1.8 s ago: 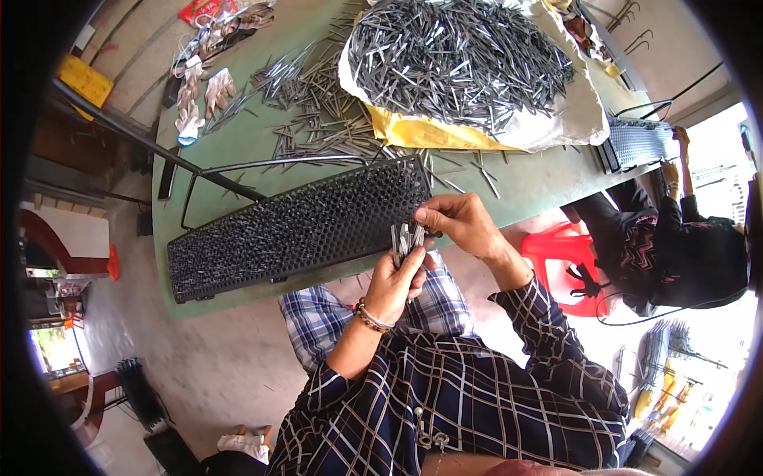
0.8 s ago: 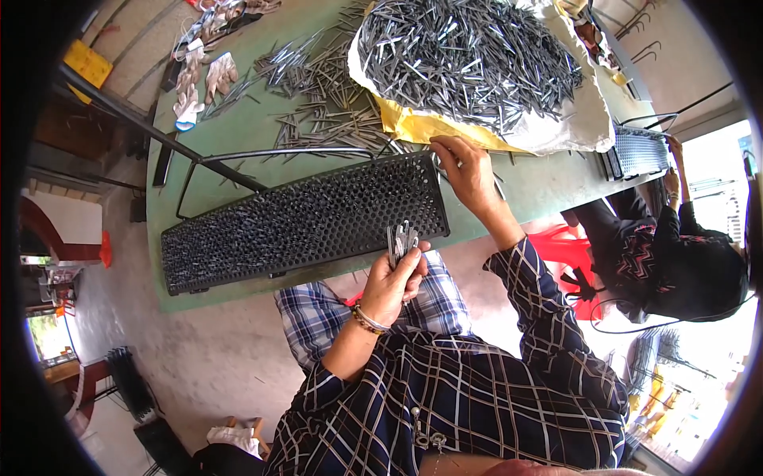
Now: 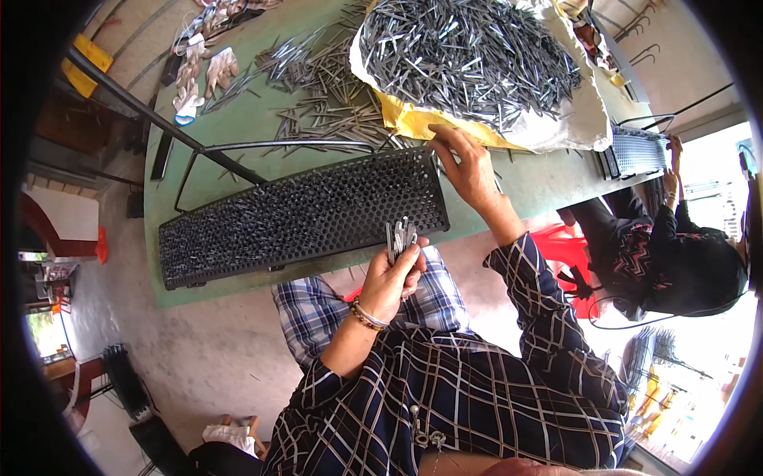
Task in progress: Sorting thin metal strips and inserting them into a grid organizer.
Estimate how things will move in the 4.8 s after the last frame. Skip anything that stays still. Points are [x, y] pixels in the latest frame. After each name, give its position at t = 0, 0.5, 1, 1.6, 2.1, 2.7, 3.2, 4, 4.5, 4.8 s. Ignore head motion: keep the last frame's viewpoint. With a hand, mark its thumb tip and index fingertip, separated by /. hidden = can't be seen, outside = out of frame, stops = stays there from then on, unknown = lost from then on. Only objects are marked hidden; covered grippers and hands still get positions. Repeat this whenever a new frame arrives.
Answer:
bundle of thin metal strips: [401, 240] [398, 240] [396, 241] [383, 251] [366, 249] stops
left hand: [416, 248]/[427, 247] [413, 247]/[425, 246] [410, 247]/[423, 246] [397, 256]/[414, 255] [375, 249]/[392, 248] [378, 253]/[390, 251] [376, 249]/[386, 253] [376, 250]/[388, 246] stops
right hand: [438, 145]/[437, 131] [439, 147]/[438, 134] [428, 162]/[424, 150] [401, 231]/[398, 234] [401, 179]/[401, 172] [390, 193]/[393, 189] [385, 189]/[394, 187] [393, 193]/[393, 187] [395, 193]/[393, 186] [394, 199]/[392, 188]

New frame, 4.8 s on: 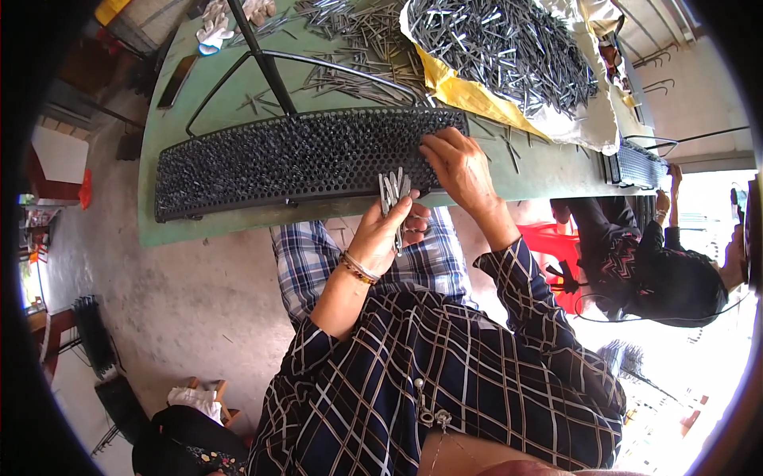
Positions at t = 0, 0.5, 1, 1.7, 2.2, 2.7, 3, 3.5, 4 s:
right hand: [429, 152]/[429, 141] [421, 190]/[418, 200] [445, 156]/[438, 158] [426, 170]/[426, 178] [445, 136]/[444, 128] [441, 140]/[438, 133] [439, 139]/[435, 133] [445, 137]/[443, 129] [445, 139]/[442, 131]

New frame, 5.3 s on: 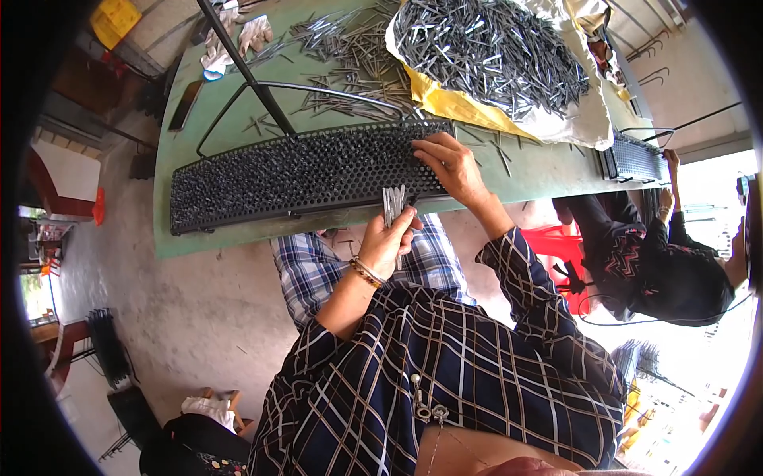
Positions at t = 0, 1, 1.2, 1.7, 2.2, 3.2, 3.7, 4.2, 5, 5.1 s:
bundle of thin metal strips: [393, 206] [394, 208] [391, 209] [394, 208] [384, 208] [360, 210] [362, 213] [365, 209] stops
left hand: [411, 211]/[415, 214] [411, 213]/[417, 217] [408, 213]/[415, 215] [402, 212]/[413, 212] [392, 209]/[402, 212] [368, 211]/[378, 213] [373, 214]/[378, 216] [379, 211]/[386, 214] stops
right hand: [423, 157]/[418, 145] [425, 153]/[422, 139] [430, 151]/[430, 139] [430, 159]/[426, 145] [425, 160]/[421, 144] [378, 148]/[380, 148] [376, 193]/[375, 190] [364, 155]/[365, 145] [371, 181]/[373, 170] [375, 184]/[378, 179]

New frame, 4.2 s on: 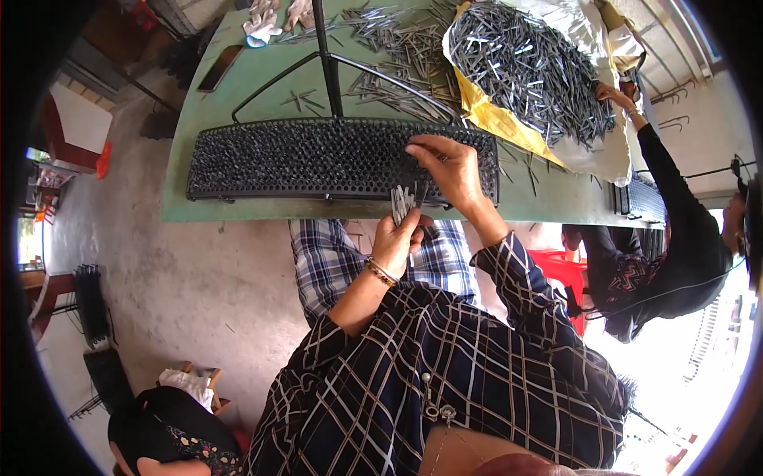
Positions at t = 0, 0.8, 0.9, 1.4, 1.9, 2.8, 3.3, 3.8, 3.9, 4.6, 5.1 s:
few thin metal strips: hidden hidden hidden [422, 194] [423, 170] hidden hidden hidden hidden hidden hidden
right hand: [415, 152]/[416, 143] [417, 179]/[418, 169] [420, 183]/[421, 178] [424, 173]/[426, 179] [434, 152]/[432, 154] [418, 168]/[420, 161] [417, 169]/[419, 160] [427, 194]/[425, 193] [430, 187]/[427, 188] [435, 149]/[435, 143] [441, 149]/[441, 143]

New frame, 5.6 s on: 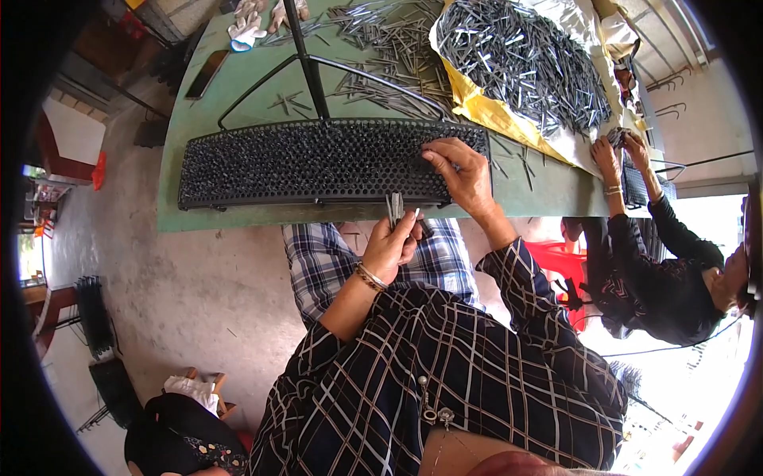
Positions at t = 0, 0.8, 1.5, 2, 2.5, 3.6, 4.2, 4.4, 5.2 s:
bundle of thin metal strips: [396, 211] [397, 212] [398, 214] [398, 210] [407, 212] [389, 212] [390, 213] [396, 216] [395, 234]
right hand: [432, 153]/[430, 146] [428, 161]/[424, 152] [419, 163]/[418, 155] [432, 161]/[432, 148] [422, 191]/[417, 191] [397, 170]/[398, 161] [398, 182]/[399, 175] [400, 190]/[399, 193] [415, 153]/[417, 147]

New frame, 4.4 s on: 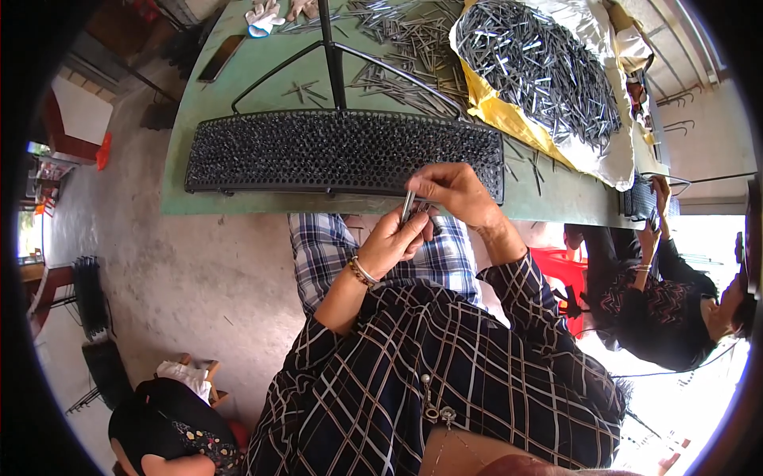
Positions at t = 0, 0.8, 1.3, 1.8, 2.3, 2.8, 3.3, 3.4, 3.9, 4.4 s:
bundle of thin metal strips: [408, 211] [405, 229] stops
right hand: [414, 185]/[412, 188] [431, 150]/[432, 144] [435, 156]/[438, 149] [435, 159]/[438, 152] [436, 160]/[438, 153] [434, 160]/[437, 153] [429, 163]/[433, 155] [427, 165]/[430, 157] [425, 169]/[430, 157] [414, 202]/[415, 196]

